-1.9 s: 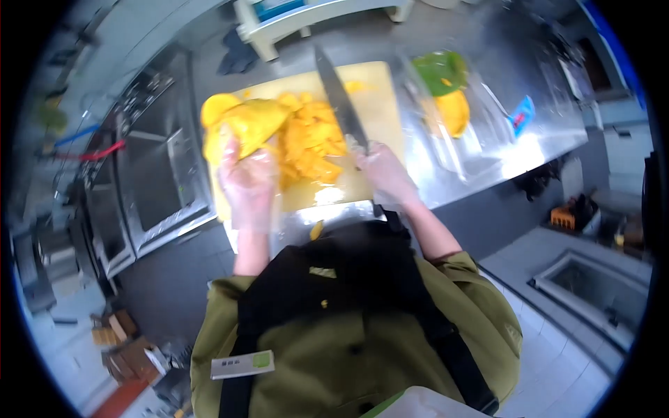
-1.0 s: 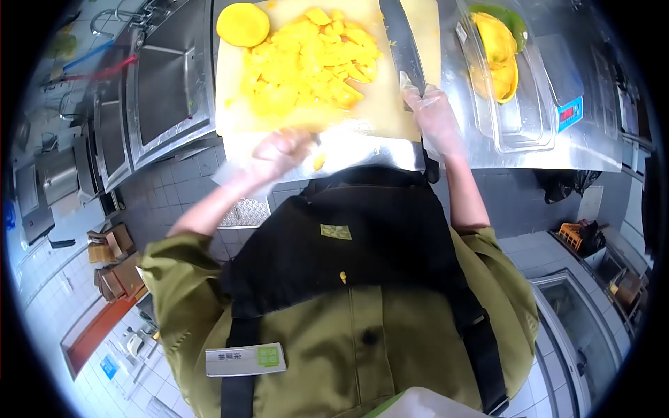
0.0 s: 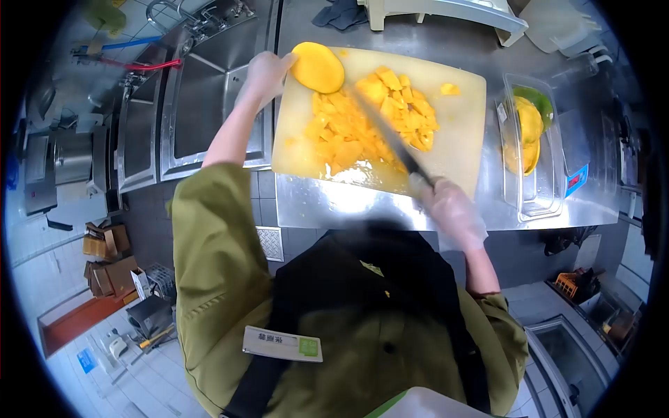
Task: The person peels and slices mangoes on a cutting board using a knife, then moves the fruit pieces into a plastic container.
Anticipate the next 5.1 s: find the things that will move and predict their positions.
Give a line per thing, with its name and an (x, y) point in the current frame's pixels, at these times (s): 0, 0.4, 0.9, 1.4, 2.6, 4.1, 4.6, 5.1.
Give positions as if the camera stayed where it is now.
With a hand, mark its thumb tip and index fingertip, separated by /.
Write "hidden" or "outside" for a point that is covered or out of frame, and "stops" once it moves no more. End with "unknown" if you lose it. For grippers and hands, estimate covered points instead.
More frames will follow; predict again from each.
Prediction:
large kitchen knife with black handle: (395, 144) (308, 172) (341, 143) (354, 123) (281, 87) (277, 93) (297, 106) (276, 155)
yellow mango half: (317, 67) (334, 64) (286, 46) (277, 93) (285, 90) (283, 91) (237, 82) (267, 104)
pile of cut mango pieces: (371, 120) (371, 120) (383, 117) (390, 106) (381, 107) stops
left hand: (301, 63)/(289, 67) (326, 50)/(325, 54) (261, 33)/(280, 23) (241, 83)/(282, 68) (255, 73)/(284, 63) (265, 88)/(269, 72) (220, 77)/(211, 61) (252, 106)/(244, 91)
right hand: (430, 191)/(434, 193) (337, 199)/(341, 200) (357, 193)/(358, 190) (383, 162)/(396, 173) (388, 126)/(417, 135) (385, 150)/(428, 165) (365, 157)/(393, 168) (300, 122)/(300, 118)

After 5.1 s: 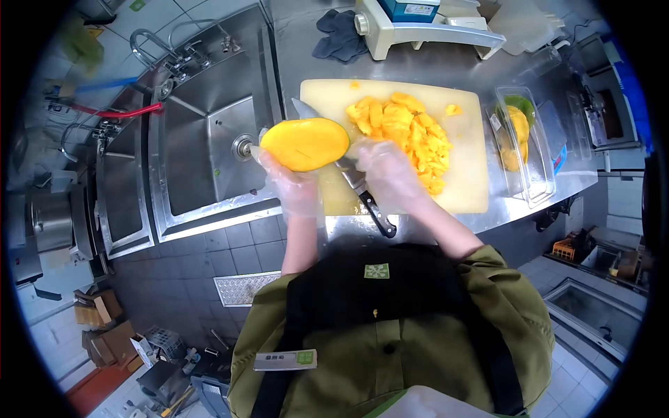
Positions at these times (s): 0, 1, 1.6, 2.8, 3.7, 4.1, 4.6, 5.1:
large kitchen knife with black handle: (348, 170) (348, 170) (348, 170) (405, 155) (378, 170) (372, 154) (374, 145) (363, 167)
yellow mango half: (304, 144) (369, 152) (336, 154) (385, 142) (355, 158) (350, 167) (334, 178) (339, 182)
left hand: (294, 148)/(279, 131) (361, 154)/(349, 132) (327, 172)/(321, 139) (394, 160)/(381, 142) (375, 185)/(361, 163) (374, 181)/(362, 166) (351, 196)/(337, 180) (363, 211)/(346, 199)
right hand: (351, 161)/(344, 157) (401, 126)/(383, 119) (373, 165)/(370, 148) (436, 203)/(439, 196) (412, 219)/(414, 217) (410, 197)/(409, 194) (396, 198)/(397, 199) (382, 208)/(383, 206)

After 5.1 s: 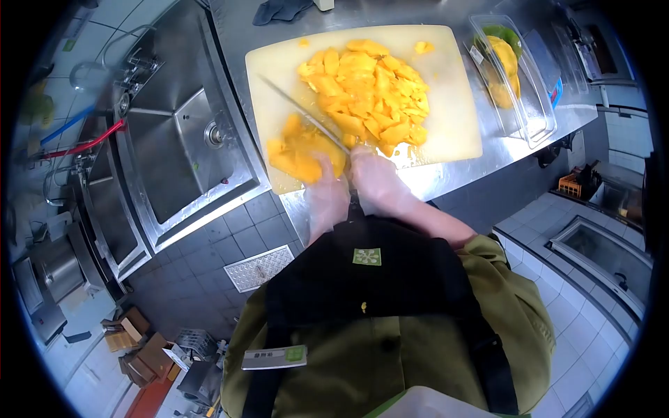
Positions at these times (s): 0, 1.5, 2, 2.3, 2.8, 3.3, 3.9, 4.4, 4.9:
large kitchen knife with black handle: (324, 130) (322, 116) (308, 143) (310, 138) (309, 131) (322, 107) (341, 130) (325, 119) (316, 126)
yellow mango half: (305, 150) (300, 163) (305, 163) (306, 160) (301, 158) (295, 162) (302, 147) (315, 151) (294, 162)
left hand: (338, 177)/(318, 167) (310, 183)/(305, 174) (315, 181)/(302, 163) (319, 181)/(302, 158) (308, 176)/(298, 153) (301, 186)/(294, 168) (300, 152)/(293, 135) (326, 168)/(311, 150) (270, 160)/(278, 150)
right hand: (358, 171)/(359, 168) (355, 155)/(358, 159) (349, 169)/(349, 165) (351, 162)/(350, 157) (346, 157)/(347, 147) (352, 145)/(355, 148) (362, 162)/(368, 163) (364, 148)/(365, 148) (356, 156)/(361, 155)

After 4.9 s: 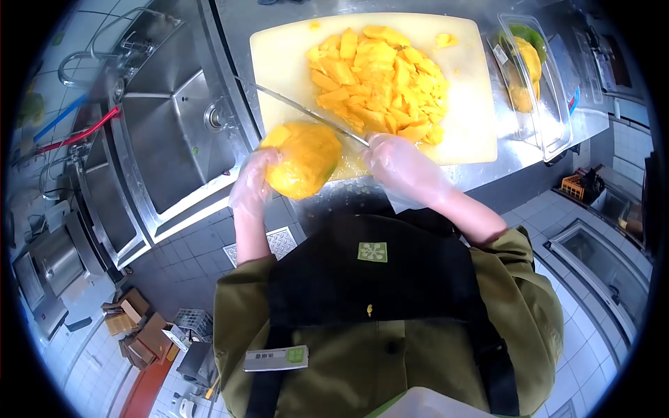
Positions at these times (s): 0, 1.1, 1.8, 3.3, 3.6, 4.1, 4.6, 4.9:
large kitchen knife with black handle: (329, 123) (328, 127) (326, 99) (319, 136) (319, 122) (323, 137) (336, 100) (320, 117)
yellow mango half: (302, 158) (299, 142) (292, 145) (301, 153) (303, 158) (300, 145) stops
left hand: (276, 156)/(285, 143) (295, 165)/(303, 146) (297, 177)/(295, 158) (312, 160)/(310, 148) (307, 162)/(302, 152) (318, 151)/(318, 141) (308, 150)/(304, 139) (334, 152)/(327, 148)
right hand: (371, 158)/(376, 156) (375, 165)/(374, 163) (362, 143)/(361, 141) (364, 161)/(361, 158) (359, 143)/(358, 138) (361, 164)/(361, 158) (355, 134)/(372, 141) (343, 167)/(350, 160)

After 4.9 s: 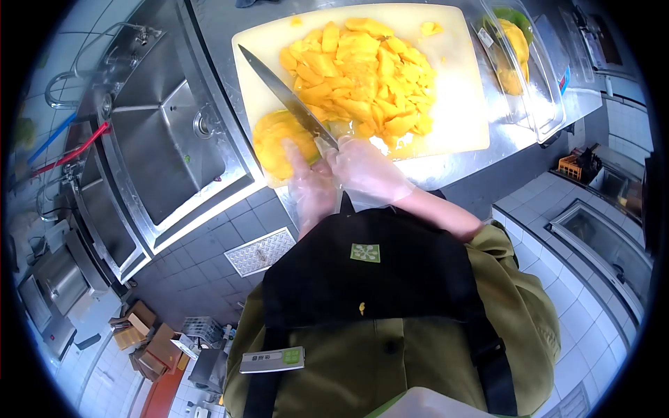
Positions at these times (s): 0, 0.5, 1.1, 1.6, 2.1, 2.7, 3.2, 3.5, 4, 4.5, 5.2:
large kitchen knife with black handle: (305, 115) (322, 107) (337, 103) (307, 123) (309, 103) (300, 128) (304, 133) (292, 120) (290, 117) (305, 117) (308, 98)
yellow mango half: (285, 142) (289, 149) (295, 137) (288, 136) (295, 133) (286, 116) (292, 115) (304, 119) (298, 151) (278, 155) (272, 153)
left hand: (322, 149)/(315, 146) (291, 158)/(282, 146) (296, 149)/(288, 131) (285, 152)/(283, 132) (286, 145)/(286, 120) (274, 140)/(273, 124) (292, 145)/(293, 137) (302, 145)/(307, 137) (294, 159)/(284, 146) (253, 161)/(256, 146) (264, 162)/(263, 151)
right hand: (332, 163)/(339, 156) (352, 153)/(358, 150) (364, 135)/(380, 140) (362, 153)/(363, 156) (353, 143)/(362, 144) (381, 139)/(379, 138) (382, 137)/(382, 136) (364, 126)/(361, 120) (340, 143)/(342, 143) (345, 150)/(349, 151) (347, 138)/(348, 136)

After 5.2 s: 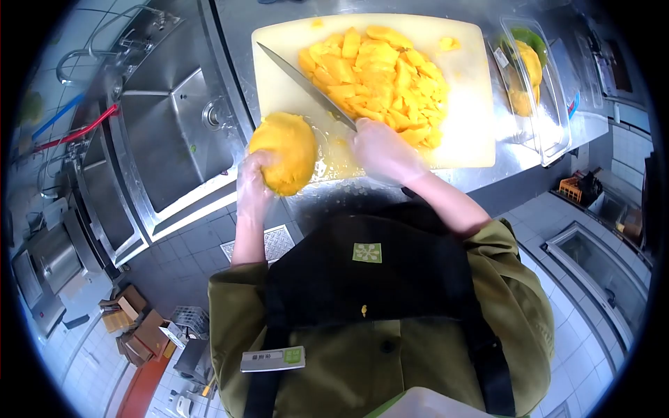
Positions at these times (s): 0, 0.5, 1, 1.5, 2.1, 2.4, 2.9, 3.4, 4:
large kitchen knife with black handle: (324, 101) (298, 132) (299, 124) (342, 121) (302, 115) (292, 123) (292, 119) (312, 108) (307, 131)
yellow mango half: (283, 153) (290, 140) (291, 137) (291, 123) (294, 120) (297, 114) (296, 117) (302, 118) (300, 137)
left hand: (275, 161)/(274, 150) (294, 157)/(287, 148) (310, 150)/(297, 138) (289, 126)/(290, 106) (315, 137)/(291, 109) (318, 135)/(291, 111) (290, 134)/(289, 117) (300, 135)/(298, 116) (294, 149)/(287, 139)
right hand: (359, 145)/(359, 143) (355, 161)/(353, 161) (347, 169)/(350, 168) (372, 176)/(372, 176) (367, 158)/(368, 154) (360, 156)/(362, 154) (357, 153)/(358, 152) (366, 152)/(366, 152) (335, 158)/(343, 160)

